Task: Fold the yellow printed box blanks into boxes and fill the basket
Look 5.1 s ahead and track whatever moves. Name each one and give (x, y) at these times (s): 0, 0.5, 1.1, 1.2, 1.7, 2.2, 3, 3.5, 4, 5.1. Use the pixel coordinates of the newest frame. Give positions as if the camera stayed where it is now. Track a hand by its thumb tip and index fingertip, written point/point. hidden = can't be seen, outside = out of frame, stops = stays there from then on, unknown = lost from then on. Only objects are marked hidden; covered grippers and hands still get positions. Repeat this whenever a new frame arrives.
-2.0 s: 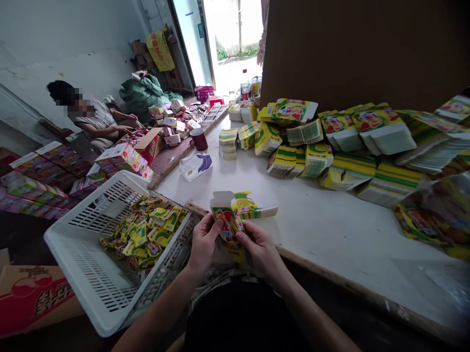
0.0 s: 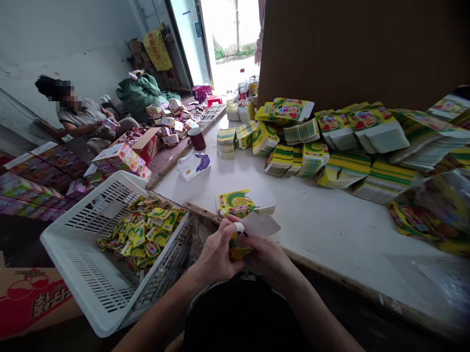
yellow printed box blank: (241, 241) (237, 232) (232, 232) (233, 234) (235, 233) (237, 231) hidden hidden hidden hidden
yellow printed box blank: (241, 201) (241, 201) (241, 201) (241, 201) (241, 201) (241, 201) (239, 201) (209, 222) (225, 221) (241, 224)
left hand: (241, 255)/(242, 227) (237, 242)/(231, 217) (236, 249)/(231, 215) (237, 248)/(230, 215) (235, 244)/(232, 224) (233, 241)/(232, 220) (214, 228)/(206, 211) (200, 216)/(222, 212) unknown
right hand: (240, 232)/(231, 214) (243, 232)/(232, 212) (237, 243)/(227, 236) (235, 244)/(225, 235) (235, 241)/(232, 227) (244, 225)/(242, 208) (249, 209)/(244, 195) (219, 240)/(227, 210) (228, 230)/(228, 220) (247, 219)/(238, 208)

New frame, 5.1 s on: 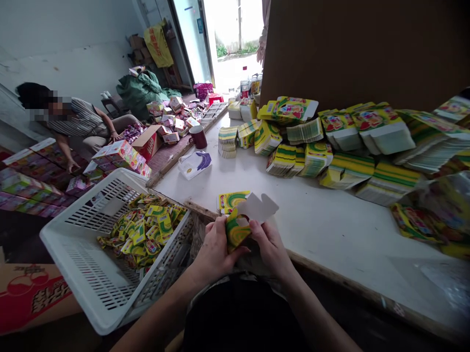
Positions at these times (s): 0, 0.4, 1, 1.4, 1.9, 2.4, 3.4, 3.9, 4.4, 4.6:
yellow printed box blank: (243, 224) (243, 229) (240, 235) (241, 232) (234, 239) (238, 233) (224, 226) hidden hidden hidden
yellow printed box blank: (234, 200) (234, 200) (234, 200) (234, 200) (234, 200) (234, 200) (234, 200) (236, 196) (233, 192) (200, 205)
left hand: (247, 247)/(232, 217) (244, 247)/(231, 218) (244, 250)/(239, 223) (240, 245)/(235, 219) (240, 249)/(235, 221) (242, 246)/(237, 221) (221, 235)/(217, 213) (193, 218)/(187, 207) (230, 228)/(230, 221) (202, 207)/(221, 207)
right hand: (250, 219)/(240, 208) (258, 218)/(228, 211) (243, 234)/(231, 208) (243, 229)/(239, 204) (240, 242)/(223, 222) (242, 239)/(241, 209) (236, 223)/(237, 200) (250, 207)/(244, 191) (248, 206)/(249, 192) (223, 231)/(229, 206)

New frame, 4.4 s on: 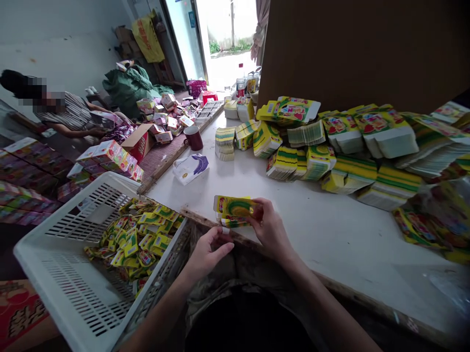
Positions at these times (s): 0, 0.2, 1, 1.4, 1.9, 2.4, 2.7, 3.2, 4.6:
yellow printed box blank: (237, 207) (208, 231) (224, 228) (230, 246) (240, 249) (232, 239) (233, 242) (240, 243) hidden
yellow printed box blank: (236, 221) (236, 221) (236, 221) (236, 221) (236, 221) (236, 221) (236, 221) (236, 221) (225, 229)
left hand: (233, 243)/(231, 233) (202, 222)/(222, 219) (203, 227)/(213, 211) (246, 267)/(234, 230) (242, 261)/(237, 236) (235, 251)/(226, 228) (234, 254)/(226, 228) (236, 253)/(231, 228) (217, 233)/(224, 218)
right hand: (250, 216)/(251, 201) (226, 247)/(231, 220) (249, 233)/(238, 229) (242, 247)/(249, 217) (237, 241)/(230, 221) (242, 242)/(234, 222) (243, 248)/(236, 243) (252, 225)/(242, 216) (228, 248)/(230, 228)

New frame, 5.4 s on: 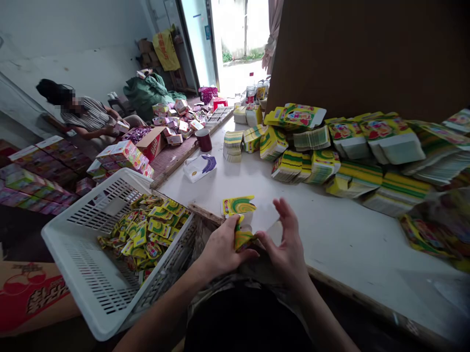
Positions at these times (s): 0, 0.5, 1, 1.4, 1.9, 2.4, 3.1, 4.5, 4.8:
yellow printed box blank: (242, 205) (242, 205) (242, 205) (242, 205) (242, 205) (242, 205) (242, 205) (222, 224) (232, 222)
left hand: (258, 255)/(243, 218) (248, 250)/(248, 220) (250, 257)/(250, 222) (246, 245)/(243, 220) (244, 248)/(244, 224) (242, 247)/(242, 223) (242, 242)/(243, 221) (216, 213)/(225, 213) (241, 225)/(237, 220)
right hand: (257, 229)/(271, 202) (262, 221)/(238, 221) (241, 248)/(242, 212) (250, 235)/(257, 205) (252, 244)/(246, 236) (251, 246)/(247, 233) (257, 217)/(249, 210) (226, 244)/(233, 225) (244, 232)/(243, 230)

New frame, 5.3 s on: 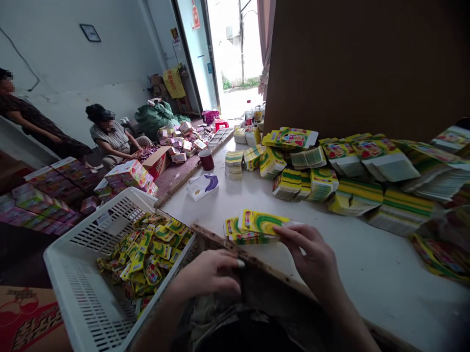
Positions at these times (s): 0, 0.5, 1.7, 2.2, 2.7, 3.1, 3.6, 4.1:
yellow printed box blank: (264, 224) (242, 249) (246, 252) (250, 257) (253, 254) hidden hidden hidden
left hand: (239, 274)/(242, 265) (250, 270)/(241, 237) (256, 276)/(243, 238) (260, 277)/(249, 239) (262, 274)/(253, 239) (190, 233)/(179, 218) (226, 243)/(222, 230) (239, 250)/(241, 231)
right hand: (284, 236)/(273, 229) (255, 253)/(252, 236) unknown

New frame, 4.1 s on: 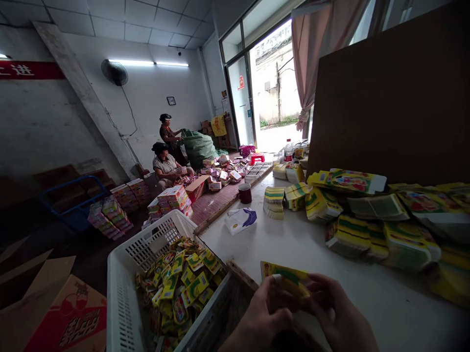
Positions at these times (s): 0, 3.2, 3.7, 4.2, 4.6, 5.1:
yellow printed box blank: (288, 281) (300, 305) (296, 315) (309, 323) (306, 328) hidden
left hand: (291, 314)/(289, 287) (304, 320)/(307, 320) (300, 347)/(287, 302) outside/(295, 306) outside/(299, 310) (237, 257)/(244, 257)

